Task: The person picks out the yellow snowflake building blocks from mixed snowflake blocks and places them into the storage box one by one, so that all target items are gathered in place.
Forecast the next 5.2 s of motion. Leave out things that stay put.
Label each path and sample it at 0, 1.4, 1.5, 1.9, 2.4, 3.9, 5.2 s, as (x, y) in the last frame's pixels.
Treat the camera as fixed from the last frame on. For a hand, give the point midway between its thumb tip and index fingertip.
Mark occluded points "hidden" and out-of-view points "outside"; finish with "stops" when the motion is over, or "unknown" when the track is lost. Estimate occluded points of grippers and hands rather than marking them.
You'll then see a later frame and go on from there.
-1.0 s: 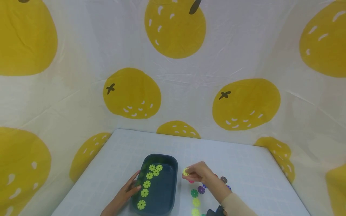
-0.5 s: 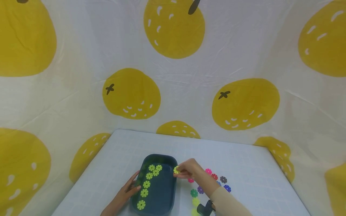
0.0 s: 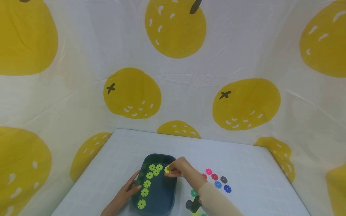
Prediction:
yellow snowflake block: (168, 170) (159, 170) (159, 170) (157, 173) (156, 177) stops
right hand: (166, 170) (160, 170) (160, 171) (158, 175) (158, 178) (163, 169) (206, 198)

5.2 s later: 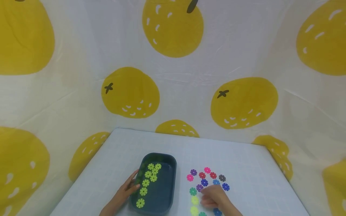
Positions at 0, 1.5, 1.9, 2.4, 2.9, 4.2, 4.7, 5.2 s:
yellow snowflake block: (195, 200) (194, 198) (196, 193) (196, 186) (197, 180) (194, 167) (185, 161) (177, 163)
right hand: (204, 197) (194, 201) (196, 194) (197, 185) (199, 179) (194, 166) (184, 160) (176, 162)

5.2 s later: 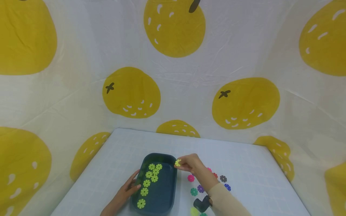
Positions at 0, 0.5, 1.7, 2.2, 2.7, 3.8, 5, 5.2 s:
yellow snowflake block: (178, 163) (173, 166) (161, 166) (157, 170) (156, 175) (152, 192) stops
right hand: (177, 162) (172, 165) (160, 165) (157, 170) (155, 175) (155, 185) (159, 174) (162, 172)

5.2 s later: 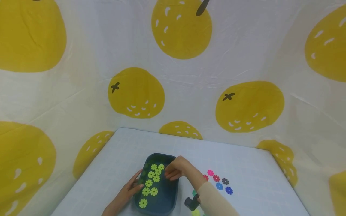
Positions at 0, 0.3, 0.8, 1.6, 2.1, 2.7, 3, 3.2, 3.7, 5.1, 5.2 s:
yellow snowflake block: (196, 213) (196, 213) (196, 213) (196, 213) (196, 213) (196, 213) (196, 213) (196, 213) (198, 212) (203, 202) (203, 199)
right hand: (164, 172) (172, 170) (190, 177) (203, 197) unknown

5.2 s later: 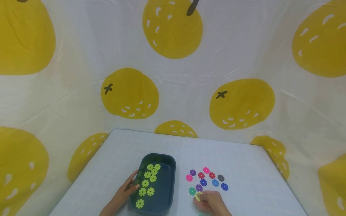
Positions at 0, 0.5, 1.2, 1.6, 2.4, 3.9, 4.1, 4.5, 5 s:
yellow snowflake block: (198, 196) (199, 186) (198, 174) (193, 170) (184, 162) (163, 173) (163, 174) (158, 180) (155, 189)
right hand: (199, 200) (200, 186) (198, 174) (193, 170) (182, 161) (161, 173) (160, 173) (157, 179) (154, 189)

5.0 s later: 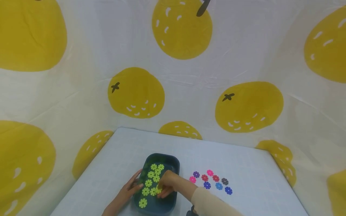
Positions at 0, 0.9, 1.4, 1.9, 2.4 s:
yellow snowflake block: (158, 190) (157, 195) (155, 197) (151, 204) (151, 204)
right hand: (158, 189) (157, 193) stops

